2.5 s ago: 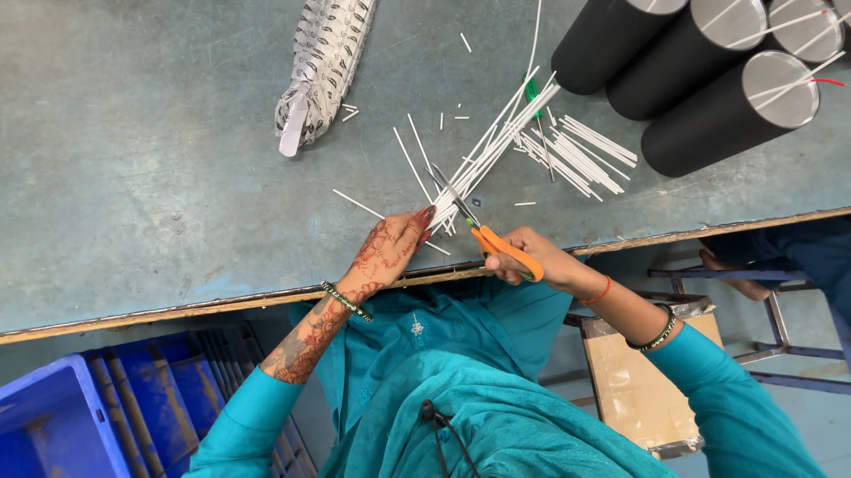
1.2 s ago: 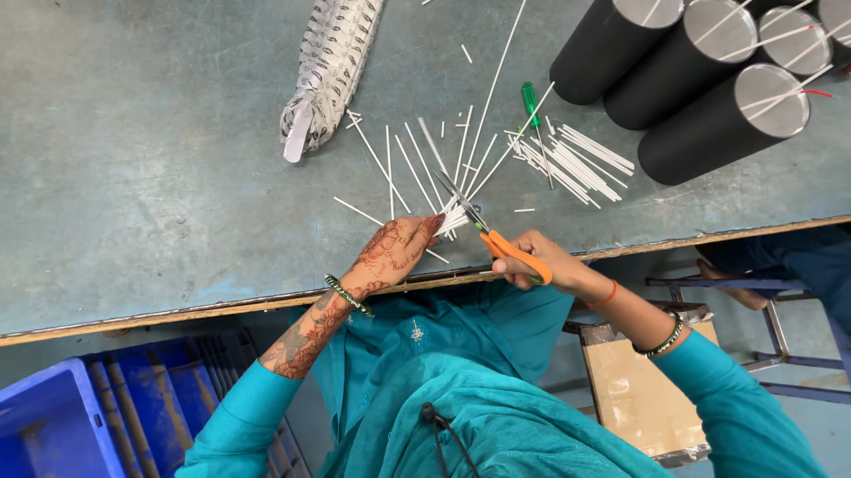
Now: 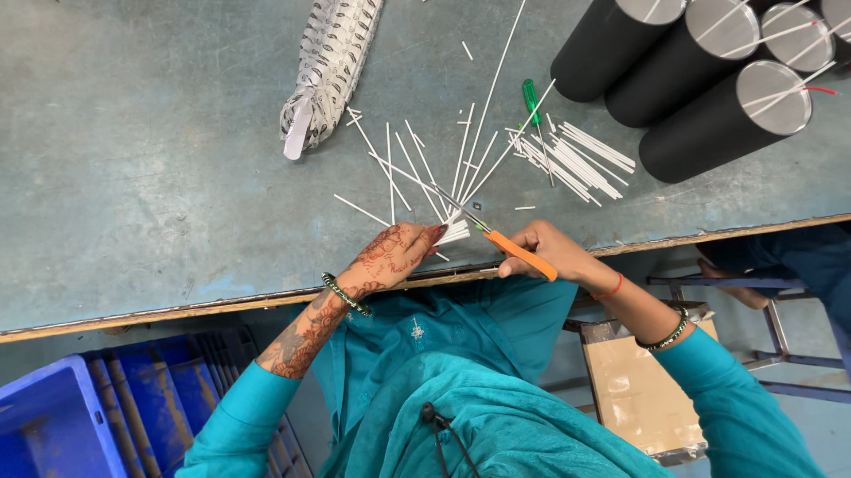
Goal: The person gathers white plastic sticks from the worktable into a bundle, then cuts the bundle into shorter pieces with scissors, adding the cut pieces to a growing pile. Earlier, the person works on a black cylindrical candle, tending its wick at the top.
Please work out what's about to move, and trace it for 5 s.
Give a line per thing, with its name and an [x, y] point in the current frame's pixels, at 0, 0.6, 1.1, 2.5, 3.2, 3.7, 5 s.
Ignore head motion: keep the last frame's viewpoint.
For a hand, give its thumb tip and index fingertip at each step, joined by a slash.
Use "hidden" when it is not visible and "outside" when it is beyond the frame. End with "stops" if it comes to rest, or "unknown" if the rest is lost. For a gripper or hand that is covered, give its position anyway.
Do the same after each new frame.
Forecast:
orange-handled scissors: [492, 235] [501, 167] [507, 162] [581, 124] [539, 148] [473, 149] [473, 149]
first bundle of white sticks: [444, 234] [381, 192] [469, 173] hidden hidden hidden hidden
second bundle of white sticks: [432, 179] [432, 179] [432, 179] [470, 148] [404, 132] [369, 164] [417, 170]
long white stick: [497, 76] [497, 76] [497, 76] [531, 44] [437, 23] [411, 18] [456, 57]
left hand: [430, 251]/[445, 225] [380, 171]/[393, 192] [475, 186]/[488, 171] [473, 186]/[446, 159] [392, 127]/[407, 133] [383, 169]/[392, 170] [425, 190]/[418, 172]
right hand: [500, 272]/[523, 269] [513, 200]/[532, 178] [482, 211]/[482, 177] [596, 166]/[604, 150] [564, 180]/[568, 167] [448, 191]/[451, 163] [406, 156]/[397, 148]

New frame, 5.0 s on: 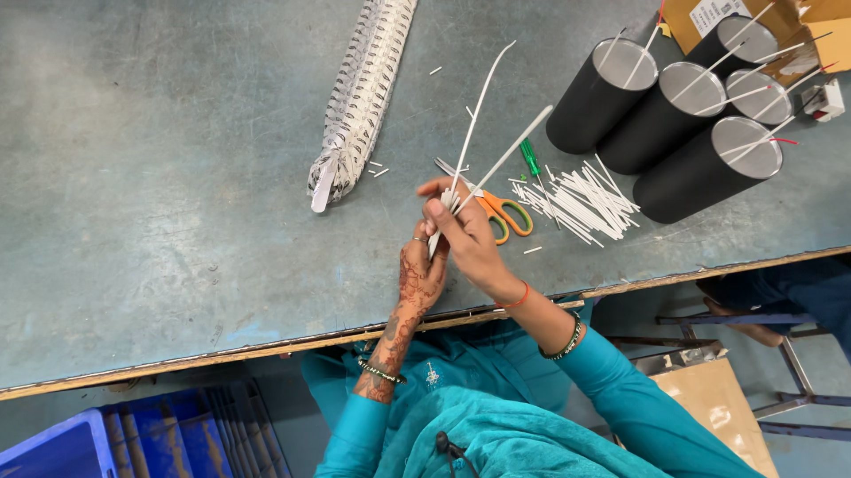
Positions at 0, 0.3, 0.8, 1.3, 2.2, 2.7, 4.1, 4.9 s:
second bundle of white sticks: [444, 216] [443, 221] [434, 224] [425, 204] [404, 214] [396, 220] [395, 211] [409, 204]
long white stick: [472, 122] [457, 118] [424, 136] [441, 107] [402, 90] [397, 89] [370, 88] [379, 92]
left hand: [445, 236]/[438, 220] [440, 244]/[433, 216] [427, 237]/[430, 216] [426, 221]/[432, 206] [408, 220]/[413, 224] [404, 228]/[410, 229] [402, 220]/[409, 217] [415, 213]/[420, 209]
right hand: [433, 206]/[423, 198] [432, 211]/[424, 216] [422, 224]/[412, 212] [444, 236]/[441, 206] [430, 266]/[429, 219] [423, 263]/[419, 220] [430, 258]/[424, 222] [478, 248]/[470, 211]

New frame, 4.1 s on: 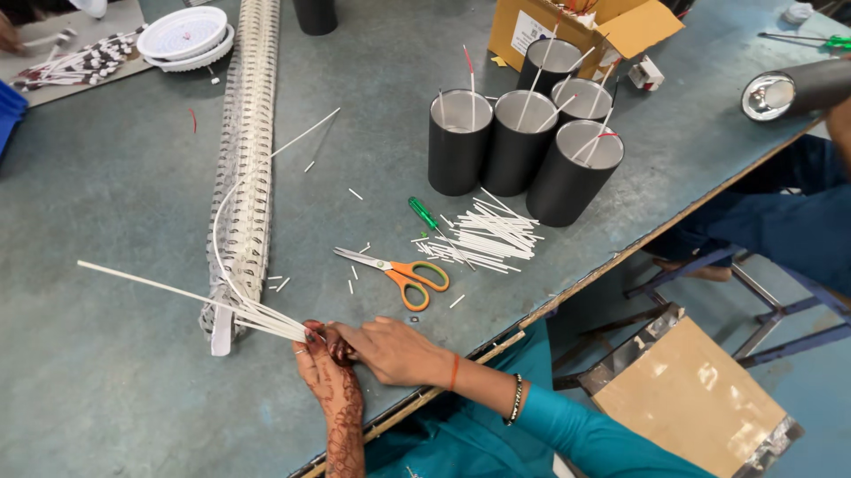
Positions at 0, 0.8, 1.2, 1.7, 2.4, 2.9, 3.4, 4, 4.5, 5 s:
second bundle of white sticks: [293, 331] [302, 319] [338, 334] [294, 361] [285, 363] [317, 351] [322, 348] stops
short white stick: hidden hidden hidden hidden hidden [375, 317] [342, 356] hidden hidden hidden
long white stick: [217, 219] [226, 220] [260, 246] [234, 233] [223, 229] [235, 259] [251, 272] [260, 278] [261, 271] [257, 270]
left hand: [310, 332]/[319, 324] [317, 321]/[324, 313] [344, 340]/[353, 332] [307, 366]/[320, 361] [299, 369]/[309, 364] [318, 351]/[330, 341] [331, 347]/[341, 330] [335, 349]/[342, 330] [340, 346]/[349, 330] [338, 343]/[348, 329]
right hand: [355, 359]/[334, 324] [384, 341]/[366, 302] [393, 334]/[382, 316] [492, 253]/[491, 249] [491, 252]/[493, 250] [390, 331]/[386, 310] [360, 365]/[357, 357] [369, 406]/[353, 358] [374, 375]/[368, 364] [368, 376]/[364, 367]

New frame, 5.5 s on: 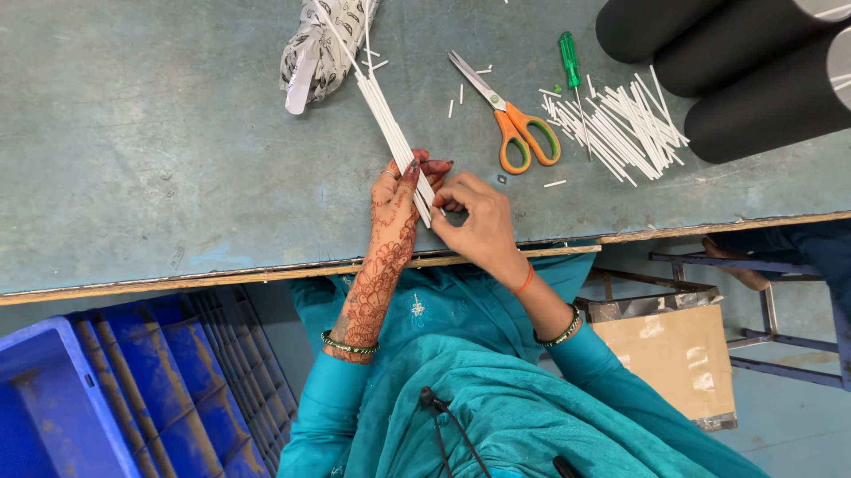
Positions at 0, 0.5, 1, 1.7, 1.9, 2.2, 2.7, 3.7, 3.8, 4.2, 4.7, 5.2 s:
orange-handled scissors: [507, 110] [507, 110] [507, 110] [507, 110] [507, 110] [507, 110] [507, 110] [500, 122] [519, 123] [505, 196] [493, 237] [491, 239]
second bundle of white sticks: [399, 153] [399, 158] [401, 156] [426, 237] [428, 239] [425, 235] [415, 225] [379, 226] [378, 221] [394, 205] [431, 223] [438, 229]
long white stick: [366, 29] [372, 41] [380, 33] [432, 78] [439, 79] [445, 81] [435, 76] [404, 60] [404, 58] [435, 31] [502, 49] [510, 64]
left hand: [413, 165]/[424, 155] [410, 168]/[422, 159] [411, 170]/[423, 162] [428, 255]/[445, 252] [430, 254]/[448, 253] [428, 241]/[445, 247] [418, 229]/[429, 239] [382, 230]/[395, 240] [380, 226]/[394, 238] [394, 216]/[409, 231] [433, 231]/[439, 252] [439, 239]/[441, 264]
right hand: [434, 210]/[438, 202] [431, 240]/[451, 202] [423, 238]/[444, 199] [424, 217]/[413, 225] [426, 222]/[417, 227] [426, 223]/[416, 226] [550, 148]/[553, 133] [519, 162]/[531, 148] [522, 175]/[531, 163] [511, 246]/[502, 236] [516, 281]/[499, 262] [509, 281]/[504, 264]

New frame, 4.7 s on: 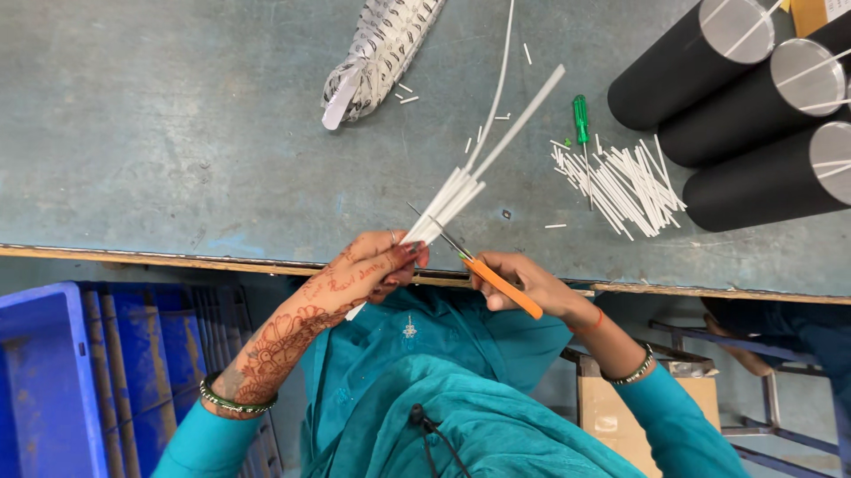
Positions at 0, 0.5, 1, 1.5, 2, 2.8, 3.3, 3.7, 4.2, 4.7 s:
second bundle of white sticks: [415, 239] [422, 247] [418, 239] [418, 231] [418, 226] [433, 237] [429, 230] [432, 233] [439, 234] [431, 232]
long white stick: [499, 93] [510, 105] [506, 93] [512, 83] [509, 76] [556, 100] [555, 98] [554, 96] [560, 95] [539, 95]
left hand: [415, 246]/[419, 268] [422, 256]/[420, 281] [418, 247]/[413, 272] [418, 238]/[412, 263] [418, 233]/[411, 258] [433, 246]/[423, 268] [427, 238]/[421, 262] [432, 242]/[424, 264] [442, 246]/[428, 268] [432, 240]/[421, 262]
right hand: [489, 308]/[478, 290] [484, 309]/[483, 294] [474, 305]/[490, 294] [471, 300]/[490, 296] [470, 297]/[488, 296] [487, 300]/[496, 293] [480, 295]/[498, 295] [475, 296]/[487, 289] [483, 296]/[503, 290] [476, 294]/[502, 291]

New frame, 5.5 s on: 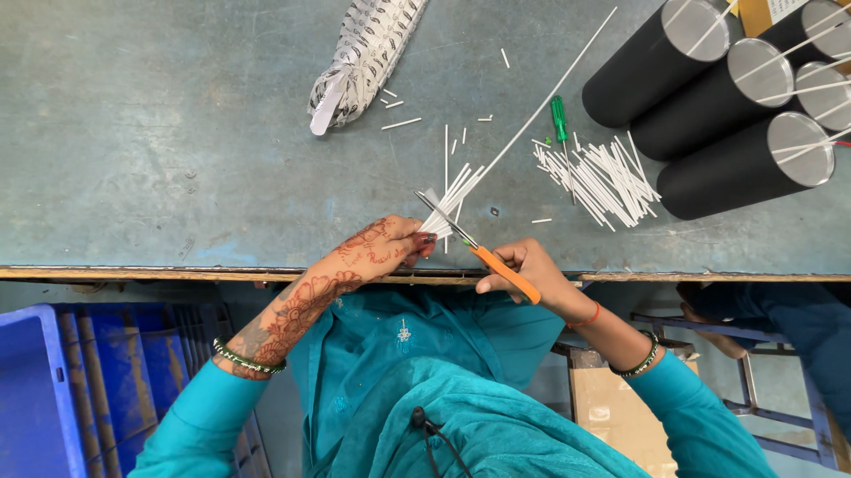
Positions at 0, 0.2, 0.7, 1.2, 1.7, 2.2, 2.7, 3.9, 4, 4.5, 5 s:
orange-handled scissors: [479, 250] [476, 248] [473, 251] [474, 253] [522, 198] [521, 170] [497, 182] stops
second bundle of white sticks: [429, 227] [427, 227] [427, 231] [422, 228] [386, 200] [350, 145] [336, 161] [588, 171] [585, 157] hidden hidden
long white stick: [532, 119] [523, 108] [518, 107] [510, 98] [510, 98] [510, 98] [510, 98] [510, 98] [510, 98] [529, 101] [520, 123]
left hand: [431, 238]/[422, 259] [427, 238]/[418, 258] [427, 243]/[418, 262] [421, 238]/[411, 259] [392, 198]/[398, 215] [357, 132]/[374, 139] [332, 149]/[349, 149] [361, 176]/[371, 174] [371, 177]/[380, 174] [433, 200]/[428, 193] [363, 172]/[357, 171]
right hand: [479, 288]/[500, 286] [476, 289]/[496, 287] [473, 290]/[497, 287] [472, 290]/[495, 290] [506, 236]/[531, 233] [536, 195]/[552, 196] [433, 202]/[434, 175] [589, 186]/[604, 175] [580, 181]/[600, 166] [536, 198]/[543, 193] [583, 192]/[591, 188]

